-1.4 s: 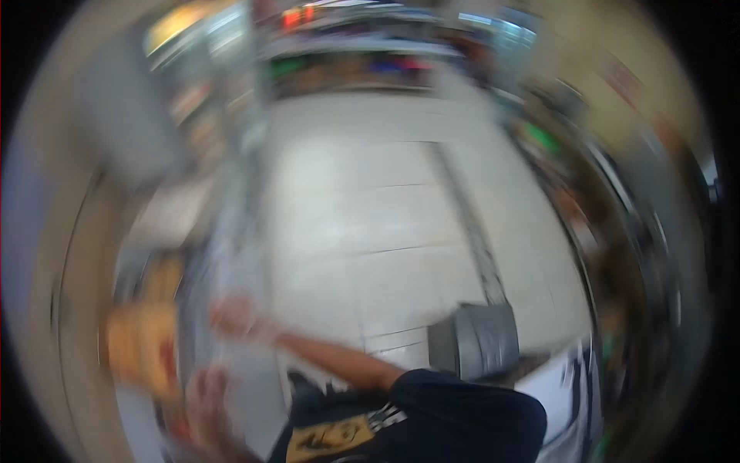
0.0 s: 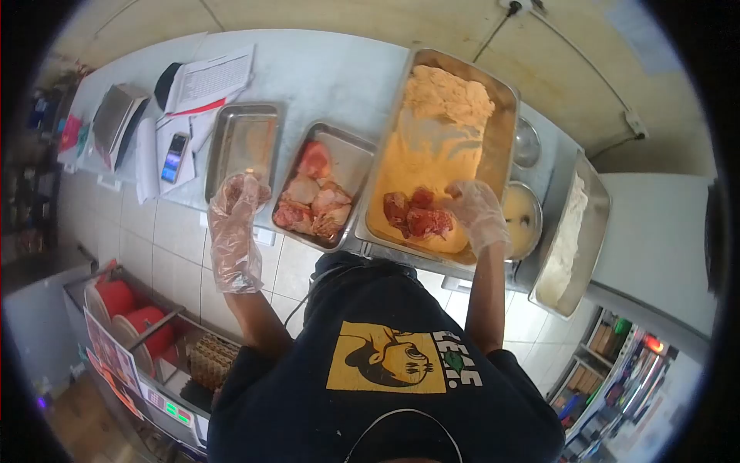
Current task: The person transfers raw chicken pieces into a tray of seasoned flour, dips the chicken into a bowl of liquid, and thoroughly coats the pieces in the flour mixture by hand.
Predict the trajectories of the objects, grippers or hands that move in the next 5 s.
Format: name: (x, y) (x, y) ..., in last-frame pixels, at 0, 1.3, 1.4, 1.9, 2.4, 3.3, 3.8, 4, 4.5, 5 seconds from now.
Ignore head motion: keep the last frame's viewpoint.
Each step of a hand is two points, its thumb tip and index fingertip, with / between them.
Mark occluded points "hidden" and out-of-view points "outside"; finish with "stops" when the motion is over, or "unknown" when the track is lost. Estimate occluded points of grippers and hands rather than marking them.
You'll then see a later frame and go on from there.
raw chicken piece: (314, 160) (327, 161) (357, 160) (458, 240) (444, 233) hidden hidden hidden hidden hidden
left hand: (250, 178)/(257, 178) (235, 233)/(241, 224) (245, 230)/(251, 221) (402, 187)/(403, 173) (459, 171)/(443, 165) (426, 208)/(432, 183) (414, 215)/(413, 198) (419, 210)/(419, 190) (424, 219)/(428, 189) (420, 220)/(426, 181)
right hand: (447, 200)/(446, 193) (342, 165)/(344, 156) (371, 169)/(370, 160) (470, 234)/(469, 224) (446, 179)/(445, 175) (442, 218)/(460, 192) (438, 209)/(440, 202) (434, 200)/(437, 196) (443, 225)/(453, 195) (438, 220)/(446, 208)

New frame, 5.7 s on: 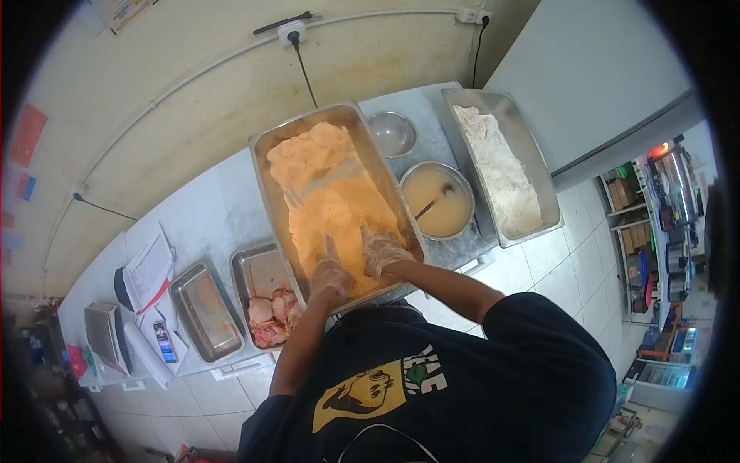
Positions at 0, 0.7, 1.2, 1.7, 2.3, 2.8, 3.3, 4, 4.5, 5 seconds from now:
left hand: (347, 273)/(327, 238) (352, 269)/(340, 253) (344, 271)/(332, 252) (348, 275)/(341, 260) (344, 269)/(338, 261) (330, 246)/(326, 240) (315, 192)/(314, 195) (325, 217)/(318, 216) (348, 273)/(341, 260) (351, 272)/(345, 263)
right hand: (370, 260)/(368, 229) (363, 249)/(357, 230) (369, 259)/(360, 232) (376, 249)/(367, 238) (374, 248)/(369, 233) (366, 223)/(361, 215) (319, 199)/(319, 192) (340, 195)/(341, 183) (372, 256)/(365, 234) (375, 253)/(365, 237)

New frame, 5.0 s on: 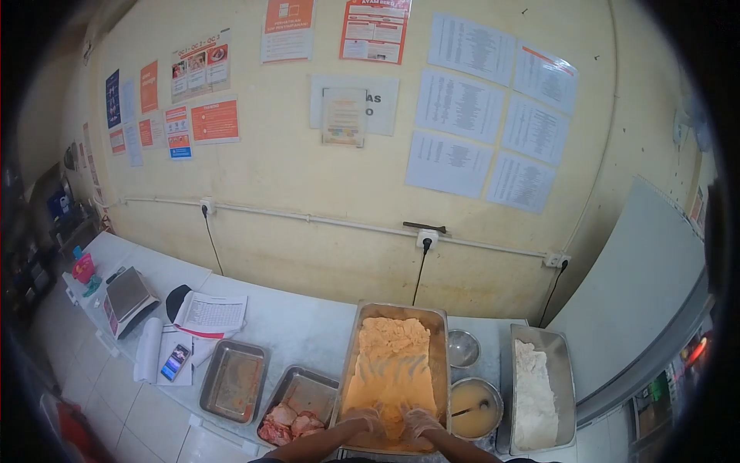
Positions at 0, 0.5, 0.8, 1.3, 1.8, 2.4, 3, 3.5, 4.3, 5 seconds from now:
flour-coated chicken pieces: hidden hidden hidden hidden hidden hidden hidden (389, 407) (399, 400) (399, 390)
left hand: (378, 431)/(376, 424) (382, 425)/(381, 421) (389, 419)/(388, 420) (393, 410)/(391, 411) (393, 408)/(391, 408) (389, 412)/(388, 413) (387, 409)/(383, 404) (382, 412)/(380, 403) (405, 417)/(408, 390) (408, 407)/(406, 376)
right hand: (403, 429)/(401, 415) (396, 419)/(395, 410) (392, 425)/(394, 416) (384, 420)/(388, 411) (386, 416)/(390, 406) (394, 418)/(400, 408) (414, 413)/(412, 398) (410, 413)/(411, 403) (396, 406)/(398, 400) (405, 390)/(406, 388)

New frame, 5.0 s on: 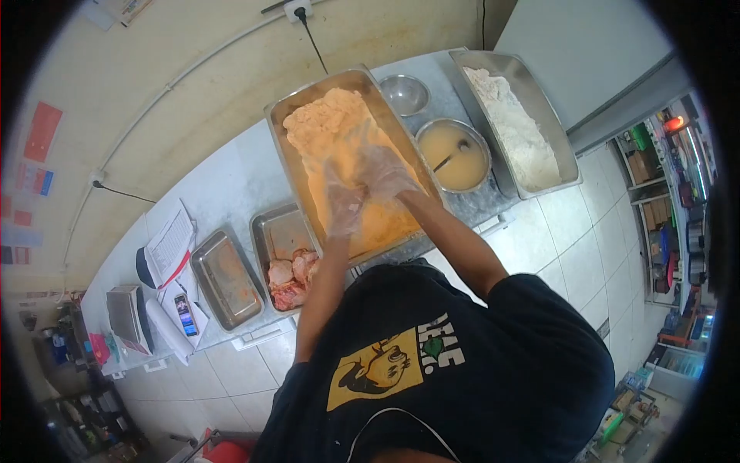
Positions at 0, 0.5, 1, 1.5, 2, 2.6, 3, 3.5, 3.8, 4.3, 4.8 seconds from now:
flour-coated chicken pieces: (354, 176) (358, 176) (438, 141) (470, 161) (470, 161) (472, 154) (471, 155) (471, 153) (474, 149) (353, 163) (347, 174)
flour-coated chicken pieces: hidden hidden hidden hidden hidden hidden hidden hidden (359, 213) (355, 215) (360, 196)
left hand: (374, 192)/(351, 156) (376, 179)/(351, 158) (362, 221)/(344, 211) (369, 224)/(351, 217) (368, 223)/(348, 209) (364, 227)/(350, 218) (364, 222)/(351, 205) (361, 221)/(350, 215) (367, 220)/(351, 213) (364, 223)/(352, 208) (368, 206)/(365, 201)
right hand: (362, 172)/(362, 169) (365, 170)/(363, 166) (450, 135)/(445, 114) (473, 156)/(471, 154) (467, 157)/(467, 157) (481, 144)/(480, 140) (479, 143)/(479, 140) (482, 141)/(482, 136) (482, 134)/(480, 131) (367, 141)/(364, 140) (401, 195)/(400, 189)

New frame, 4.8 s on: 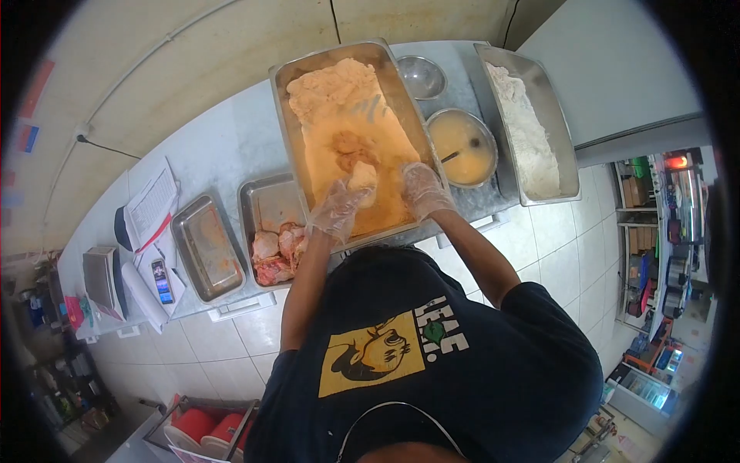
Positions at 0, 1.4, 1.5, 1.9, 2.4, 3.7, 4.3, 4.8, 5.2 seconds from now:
flour-coated chicken pieces: (363, 178) (375, 187) (374, 188) (373, 184) (375, 175) (455, 127) (457, 135) (456, 138) (454, 141)
left hand: (371, 191)/(368, 183) (363, 199)/(356, 190) (362, 198)/(353, 194) (373, 192)/(367, 179) (383, 190)/(371, 163) (363, 215)/(348, 204) (357, 217)/(346, 216) (361, 215)/(343, 216) (355, 213)/(347, 207)
right hand: (404, 182)/(404, 175) (400, 178)/(399, 171) (397, 184)/(395, 177) (373, 199)/(366, 182) (376, 185)/(372, 172) (465, 126)/(461, 117) (463, 130)/(467, 129) (455, 134)/(457, 134) (459, 138)/(465, 136)

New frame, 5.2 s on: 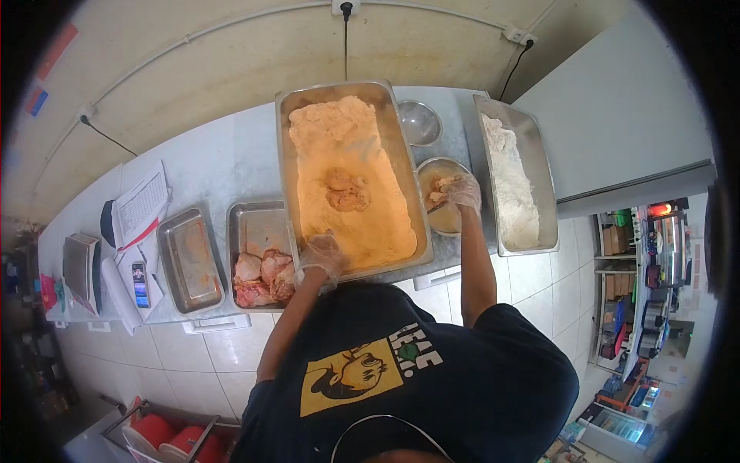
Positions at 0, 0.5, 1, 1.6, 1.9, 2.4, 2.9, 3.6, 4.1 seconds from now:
flour-coated chicken pieces: (442, 190) (452, 187) (458, 184) (465, 169) (361, 182) (329, 205) stops
flour-coated chicken pieces: hidden hidden hidden (352, 226) (356, 234) (367, 221) (377, 223) (378, 217) (454, 190)
left hand: (339, 249)/(332, 242) (348, 251)/(339, 237) (359, 250)/(356, 229) (360, 245)/(347, 230) (358, 240)/(351, 216) (357, 223)/(349, 204) (386, 232)/(379, 206) (391, 228)/(382, 202) (380, 233)/(349, 185)
right hand: (446, 187)/(452, 185) (463, 178)/(465, 174) (470, 177)/(473, 170) (475, 165)/(475, 155) (384, 180)/(384, 169) (385, 231)/(379, 211) (378, 222)/(377, 216) (377, 218)/(380, 214) (463, 194)/(462, 185)

